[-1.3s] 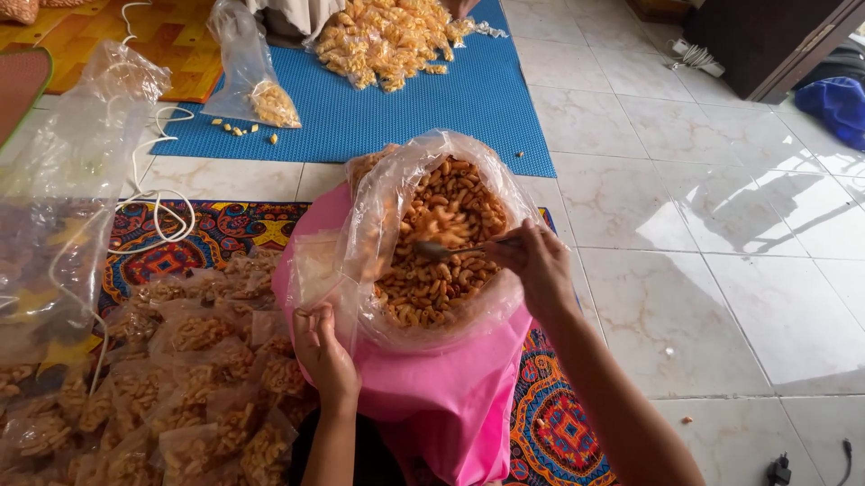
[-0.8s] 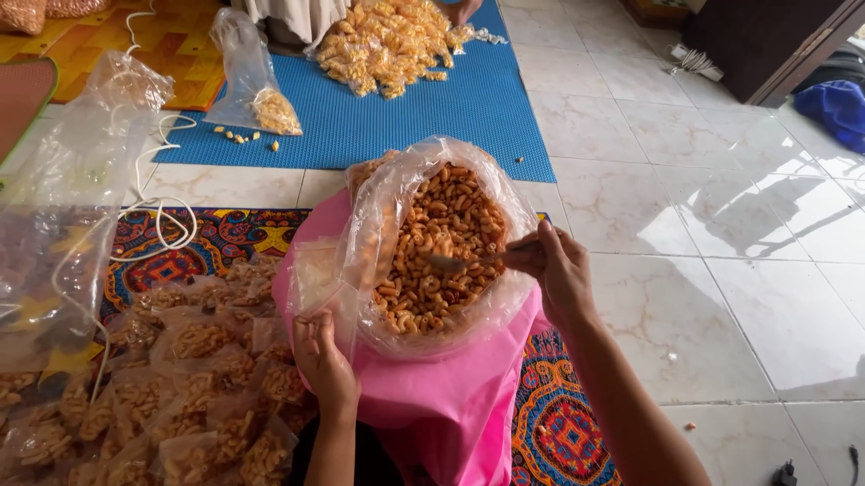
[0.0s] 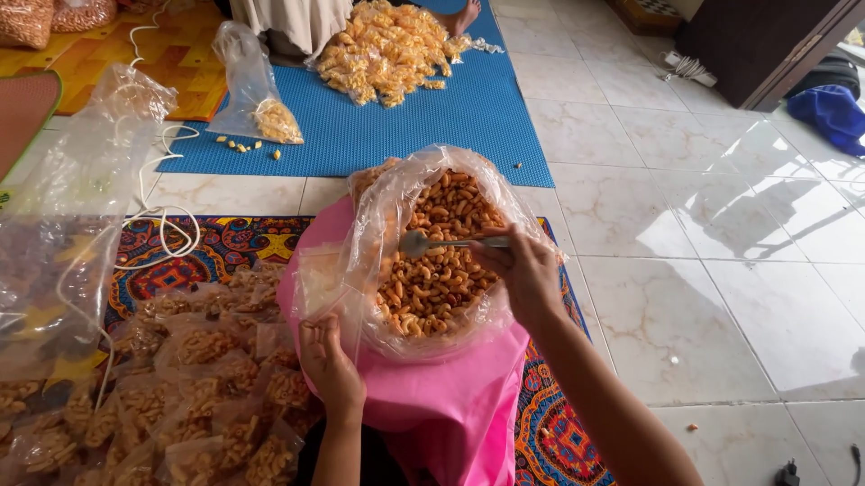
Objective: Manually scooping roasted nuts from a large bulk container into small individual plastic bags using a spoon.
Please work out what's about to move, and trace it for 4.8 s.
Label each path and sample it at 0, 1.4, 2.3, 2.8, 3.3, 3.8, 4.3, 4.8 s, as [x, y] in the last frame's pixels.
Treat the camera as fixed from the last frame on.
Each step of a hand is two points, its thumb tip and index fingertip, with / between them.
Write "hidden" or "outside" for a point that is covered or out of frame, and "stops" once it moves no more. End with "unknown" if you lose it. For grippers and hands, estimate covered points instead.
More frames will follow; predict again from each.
metal spoon: [453, 243] [543, 290] hidden hidden hidden hidden [508, 243] [480, 252]
small clear zip bag: [334, 317] [397, 344] [457, 382] [455, 399] [460, 396] [459, 405] [439, 397] [407, 340]
left hand: [331, 320]/[340, 318] [368, 333]/[384, 339] [463, 386]/[452, 365] [464, 395]/[456, 371] [467, 401]/[476, 365] [457, 394]/[473, 376] [435, 389]/[446, 350] [398, 329]/[404, 307]
right hand: [515, 228]/[491, 233] [608, 279]/[571, 291] [481, 372]/[475, 356] [495, 383]/[473, 381] [481, 400]/[468, 390] [484, 381]/[480, 371] [563, 222]/[543, 223] [529, 244]/[516, 245]

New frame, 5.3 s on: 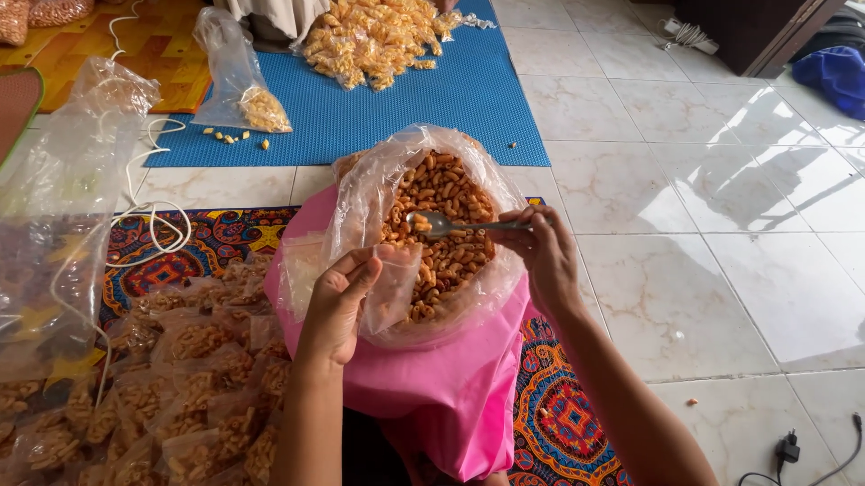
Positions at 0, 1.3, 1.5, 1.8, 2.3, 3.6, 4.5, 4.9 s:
metal spoon: [466, 225] [464, 247] [464, 243] [502, 229] [506, 206] [466, 243] [506, 221] [497, 220]
small clear zip bag: [389, 288] [361, 270] [358, 269] [402, 271] [427, 268] [367, 274] [435, 281] [434, 281]
left hand: [377, 261]/[383, 249] [344, 254]/[353, 235] [335, 252]/[346, 236] [389, 254]/[394, 240] [412, 239]/[420, 233] [344, 260]/[354, 241] [418, 253]/[432, 247] [414, 254]/[432, 252]
right hand: [541, 215]/[523, 217] [510, 231]/[491, 240] [522, 228]/[500, 230] [578, 208]/[553, 206] [584, 190]/[559, 186] [514, 227]/[495, 232] [593, 203]/[563, 204] [588, 204]/[556, 206]

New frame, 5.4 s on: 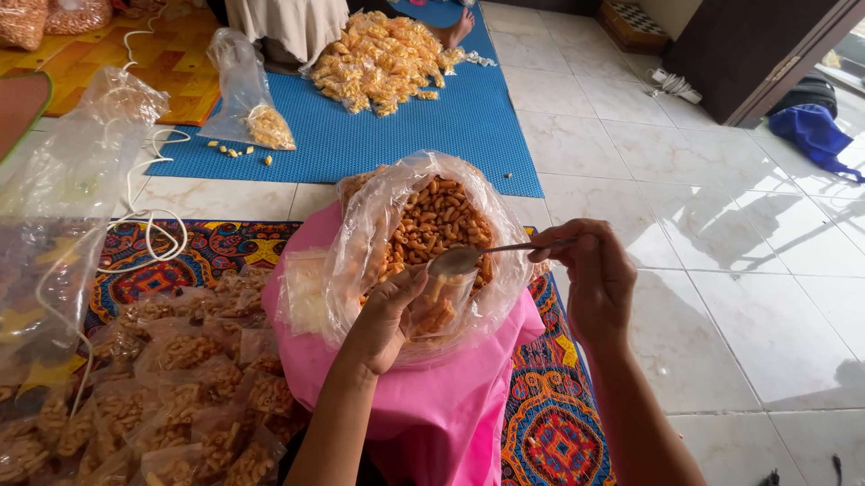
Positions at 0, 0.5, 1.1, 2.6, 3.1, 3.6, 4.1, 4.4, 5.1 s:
metal spoon: [496, 250] [511, 263] [444, 276] [483, 257] [505, 255] [459, 275] [480, 269] [506, 250] [490, 245]
small clear zip bag: [439, 300] [372, 335] [346, 354] [425, 304] [415, 317] [384, 318] [372, 303] [408, 301] [433, 292]
left hand: [418, 277]/[434, 273] [351, 324]/[373, 302] [320, 345]/[338, 318] [408, 278]/[420, 270] [402, 299]/[414, 283] [366, 298]/[380, 285] [350, 281]/[362, 264] [396, 271]/[405, 265] [413, 263]/[422, 271]
right hand: [590, 232]/[560, 234] [612, 237]/[583, 241] [494, 255]/[482, 258] [578, 249]/[542, 249] [618, 247]/[575, 241] [503, 251]/[487, 261] [549, 243]/[524, 247] [596, 227]/[568, 225] [584, 243]/[554, 233]

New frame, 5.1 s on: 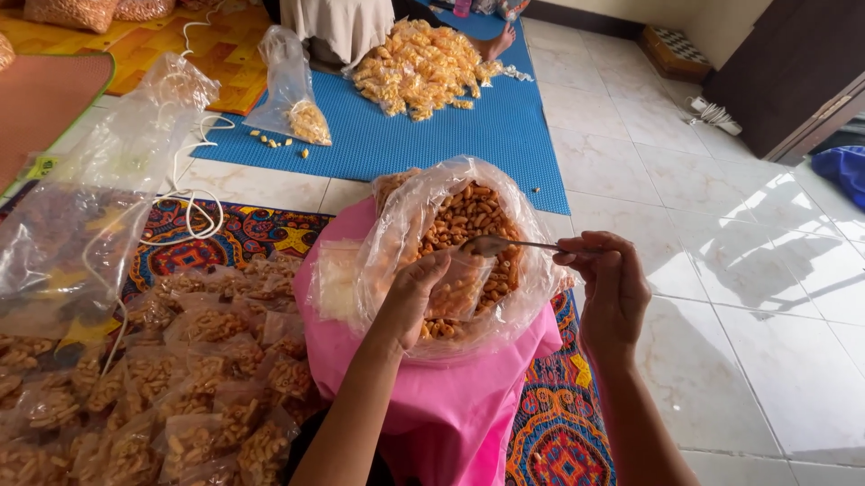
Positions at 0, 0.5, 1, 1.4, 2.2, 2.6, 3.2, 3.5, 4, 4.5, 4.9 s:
metal spoon: [522, 243] [516, 256] [517, 262] [524, 261] [467, 280] [464, 267] [519, 245] [518, 247] [501, 253] [499, 264] [532, 265]
small clear zip bag: [458, 286] [458, 288] [458, 295] [457, 295] [383, 266] [393, 267] [431, 293] [441, 298] [449, 300] [444, 302] [416, 288]
left hand: [443, 256]/[450, 264] [445, 261]/[456, 258] [449, 270]/[463, 268] [449, 273]/[462, 265] [359, 247]/[371, 223] [366, 248]/[377, 223] [417, 261]/[431, 261] [433, 258]/[450, 261] [434, 263]/[447, 260] [433, 265]/[450, 256] [396, 263]/[415, 248]
right hand: [616, 249]/[586, 237] [601, 253]/[567, 250] [616, 254]/[579, 257] [629, 256]/[591, 261] [538, 251]/[518, 263] [526, 258]/[505, 263] [619, 232]/[586, 233] [611, 229]/[573, 230] [585, 239]/[548, 241] [582, 255]/[542, 259] [585, 247]/[561, 256]

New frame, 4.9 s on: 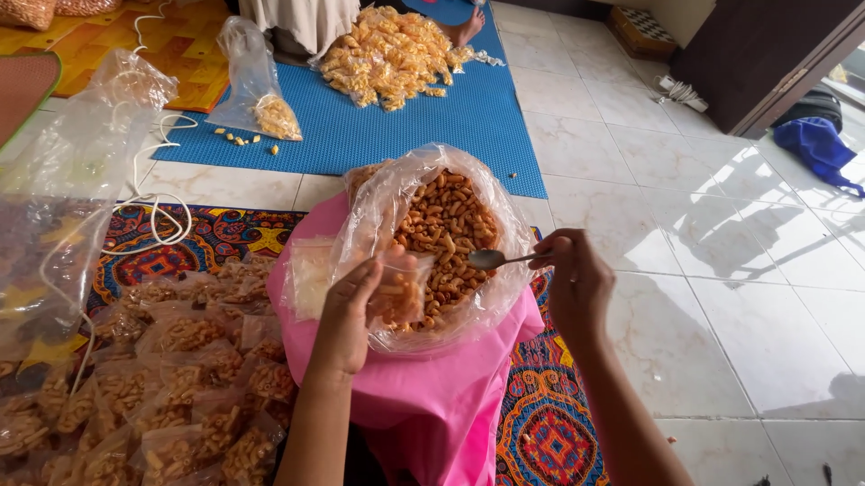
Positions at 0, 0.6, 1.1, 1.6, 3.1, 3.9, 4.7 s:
metal spoon: [514, 259] [487, 263] [506, 247] [492, 250] [490, 270] [542, 359] hidden
small clear zip bag: [399, 288] [388, 289] [423, 292] [423, 293] [425, 301] [433, 301] [437, 312]
left hand: [377, 264]/[396, 247] [369, 265]/[383, 242] [407, 260]/[424, 251] [406, 266]/[423, 259] [423, 257]/[430, 293] [413, 273]/[439, 282] [465, 305]/[460, 293]
right hand: [566, 238]/[542, 248] [559, 248]/[532, 253] [603, 237]/[565, 238] [579, 256]/[540, 251] [582, 267]/[548, 268] [514, 263]/[505, 274] [466, 303]/[466, 297]

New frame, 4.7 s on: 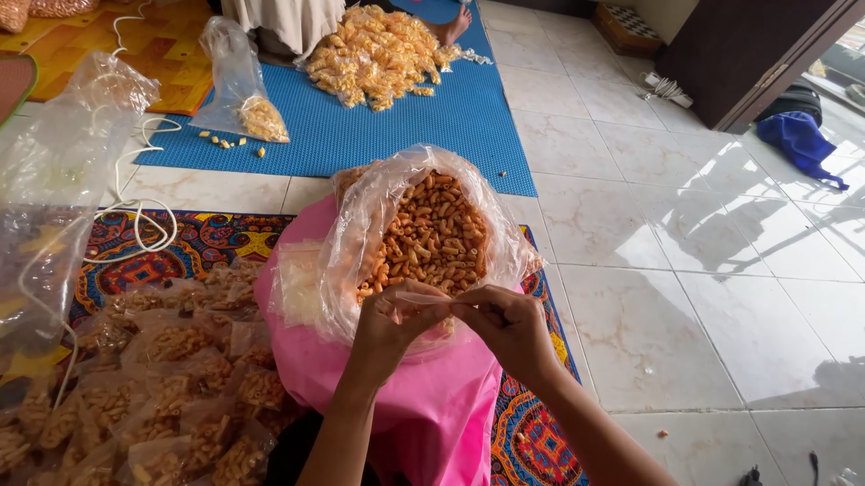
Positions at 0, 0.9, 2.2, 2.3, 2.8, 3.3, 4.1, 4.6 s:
small clear zip bag: [426, 319] [426, 347] [219, 457] stops
small clear zip bag: hidden hidden [291, 279] [291, 276] [294, 276] [281, 272] [425, 308] [402, 328]
left hand: [453, 313]/[448, 300] [402, 350]/[401, 345] [316, 307]/[301, 299] [315, 304]/[304, 301] [300, 286]/[291, 292] [244, 289]/[253, 284] [415, 348]/[403, 319] [408, 323]/[414, 338]
right hand: [454, 310]/[454, 305] [455, 334]/[455, 335] [499, 297]/[482, 301] [497, 297]/[480, 301] [497, 295]/[481, 299] [494, 295]/[482, 298] [460, 299]/[456, 298] [422, 329]/[415, 323]

